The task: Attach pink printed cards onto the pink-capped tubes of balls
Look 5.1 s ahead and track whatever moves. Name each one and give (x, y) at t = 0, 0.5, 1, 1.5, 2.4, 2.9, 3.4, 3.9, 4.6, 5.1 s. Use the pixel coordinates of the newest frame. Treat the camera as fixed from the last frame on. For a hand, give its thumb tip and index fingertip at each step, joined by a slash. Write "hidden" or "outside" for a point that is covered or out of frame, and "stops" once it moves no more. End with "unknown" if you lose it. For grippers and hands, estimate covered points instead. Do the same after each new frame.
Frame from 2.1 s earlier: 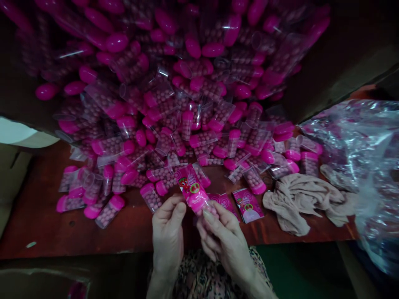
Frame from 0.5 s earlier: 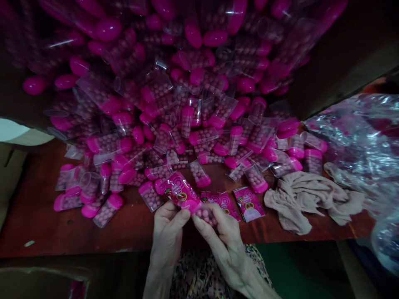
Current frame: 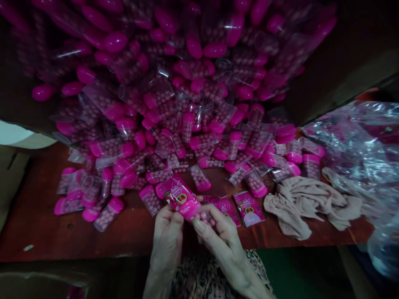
pink printed card sleeve: (180, 197) (160, 190) (179, 195) (185, 201) (192, 201) (191, 202) (184, 198) (184, 200) (172, 195) (169, 195)
pink-capped tube of balls: (200, 214) (209, 204) (211, 212) stops
left hand: (184, 207)/(189, 203) (163, 186)/(169, 188) (183, 193)/(188, 194) (188, 196)/(193, 201) (191, 198)/(192, 200) (189, 198)/(190, 198) (181, 197)/(179, 202) (180, 194)/(178, 203) (168, 186)/(168, 188) (160, 188)/(162, 191)
right hand: (197, 219)/(194, 225) (213, 204)/(211, 196) (204, 207)/(197, 196) (204, 214)/(203, 200) (210, 207)/(207, 202) (210, 205)/(201, 201) (191, 214)/(191, 209) (192, 217)/(188, 218) (204, 210)/(205, 209) (206, 198)/(209, 195)

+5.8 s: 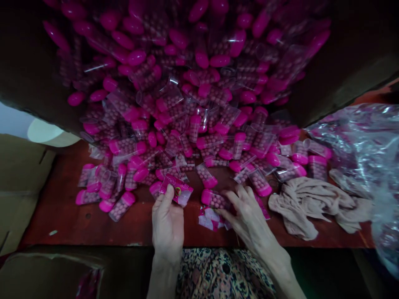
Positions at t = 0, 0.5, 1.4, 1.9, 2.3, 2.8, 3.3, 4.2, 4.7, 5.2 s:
pink printed card sleeve: (178, 191) (180, 189) (182, 185) (193, 173) (188, 175) (204, 160) (218, 164) (199, 163) (178, 185) hidden
pink-capped tube of balls: (214, 199) (211, 203) (205, 205) (219, 201) (222, 204) (238, 192) (242, 195) (218, 189) (194, 200) hidden
left hand: (171, 185)/(173, 187) (171, 183)/(176, 187) (174, 181)/(179, 186) (199, 174)/(197, 180) (200, 171)/(204, 175) (220, 160)/(235, 166) (238, 171)/(241, 180) (208, 174)/(224, 177) (178, 199)/(194, 197) unknown
right hand: (221, 206)/(220, 196) (209, 210)/(209, 207) (201, 214)/(202, 213) (211, 204)/(210, 203) (212, 208)/(210, 205) (224, 195)/(217, 188) (223, 198)/(220, 195) (212, 200)/(204, 193) (195, 212)/(200, 230) (298, 204)/(293, 199)

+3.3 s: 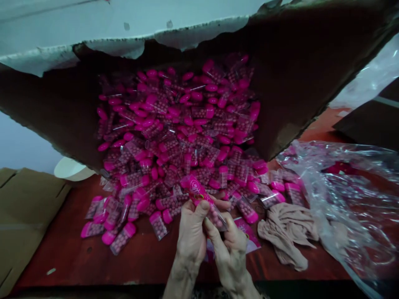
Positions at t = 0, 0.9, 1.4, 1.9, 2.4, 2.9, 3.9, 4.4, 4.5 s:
pink printed card sleeve: (198, 192) (188, 192) (173, 210) hidden hidden hidden hidden hidden hidden
pink-capped tube of balls: (214, 213) (199, 211) (181, 220) hidden hidden hidden hidden hidden hidden
pink printed card sleeve: hidden hidden hidden (222, 239) (222, 239) (209, 231) (215, 233) (203, 226) (202, 226)
left hand: (209, 196)/(215, 204) (193, 200)/(206, 203) (173, 220)/(185, 220) unknown
right hand: (207, 220)/(206, 219) (199, 222)/(194, 218) (186, 233)/(191, 252) (275, 228)/(275, 225) (241, 234)/(243, 224) (217, 233)/(208, 229) (223, 228)/(222, 231) (207, 226)/(206, 235) (207, 227)/(205, 237)

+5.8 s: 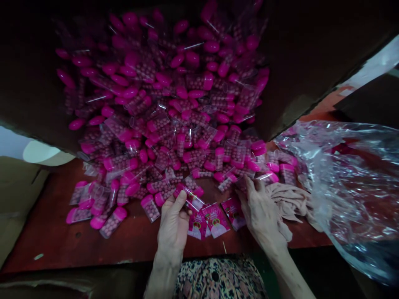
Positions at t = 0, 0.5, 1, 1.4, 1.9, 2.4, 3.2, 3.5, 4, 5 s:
pink printed card sleeve: (190, 199) (192, 196) (195, 199) (194, 205) (195, 203) (193, 201) (187, 199) (181, 204) (184, 209) (186, 198)
pink-capped tube of balls: (242, 186) (235, 207) (228, 207) (229, 210) (226, 209) (221, 204) (214, 200) (208, 207) (212, 216) (207, 209)
left hand: (186, 191)/(183, 193) (184, 189)/(184, 190) (192, 194)/(191, 193) (188, 191)/(191, 194) (189, 191)/(191, 193) (192, 194)/(192, 197) (195, 200)/(190, 196) (190, 205)/(186, 201) (195, 214)/(192, 209) (188, 210)/(179, 204)
right hand: (242, 191)/(243, 176) (239, 201)/(243, 187) (229, 206)/(239, 189) (231, 211)/(244, 193) (224, 216)/(241, 198) (223, 207)/(233, 190) (215, 202)/(226, 190) (209, 207)/(218, 194) (212, 221)/(220, 206) (204, 209)/(204, 201)

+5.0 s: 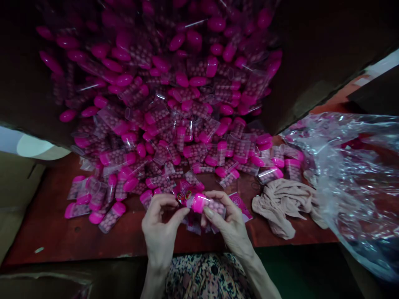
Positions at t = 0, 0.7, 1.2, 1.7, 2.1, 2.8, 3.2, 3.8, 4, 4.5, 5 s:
pink printed card sleeve: (186, 194) (189, 189) (184, 195) (177, 196) (177, 195) (173, 195) (175, 196) (177, 193) (178, 191) (181, 193) (182, 193)
pink-capped tube of balls: (208, 206) (206, 209) (206, 210) (199, 214) (200, 213) (196, 211) (198, 212) (198, 212) (197, 211) (200, 215) (202, 214)
left hand: (188, 207)/(178, 200) (191, 206)/(192, 210) (181, 202)/(186, 211) (176, 200)/(179, 203) (180, 202)/(179, 205) (180, 203)/(175, 205) (178, 204)/(175, 207) (186, 204)/(181, 199) (182, 203)/(182, 200) (190, 207)/(189, 205) (191, 209)/(189, 206)
right hand: (205, 206)/(205, 197) (202, 210)/(201, 200) (203, 213)/(202, 201) (196, 217)/(194, 202) (197, 215)/(197, 200) (194, 217)/(193, 202) (195, 216)/(194, 203) (196, 216)/(196, 203) (196, 214)/(197, 202) (198, 219)/(197, 206) (199, 216)/(201, 201)

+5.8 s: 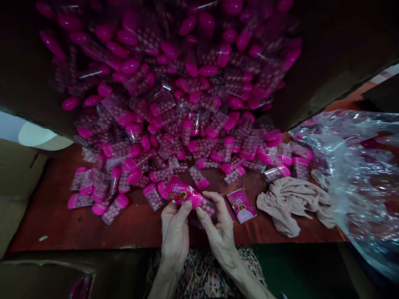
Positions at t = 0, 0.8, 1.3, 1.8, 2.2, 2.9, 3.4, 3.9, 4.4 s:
pink printed card sleeve: (179, 193) (175, 194) (174, 198) (165, 200) (170, 196) (181, 195) (180, 190) (181, 190) (175, 194)
pink-capped tube of balls: (203, 205) (195, 210) (193, 213) (186, 216) (190, 215) (197, 221) (201, 210) (202, 211) (197, 213)
left hand: (191, 199)/(190, 197) (189, 202)/(188, 202) (186, 206)/(184, 205) (183, 201)/(185, 197) (188, 203)/(191, 199) (198, 207)/(198, 206) (189, 199)/(196, 198) (190, 202)/(193, 194) (181, 204)/(186, 200)
right hand: (199, 209)/(201, 197) (191, 217)/(192, 211) (187, 219)/(188, 219) (182, 222)/(181, 215) (184, 222)/(184, 213) (190, 224)/(189, 213) (194, 216)/(192, 215) (194, 216)/(192, 216) (191, 220)/(189, 199)

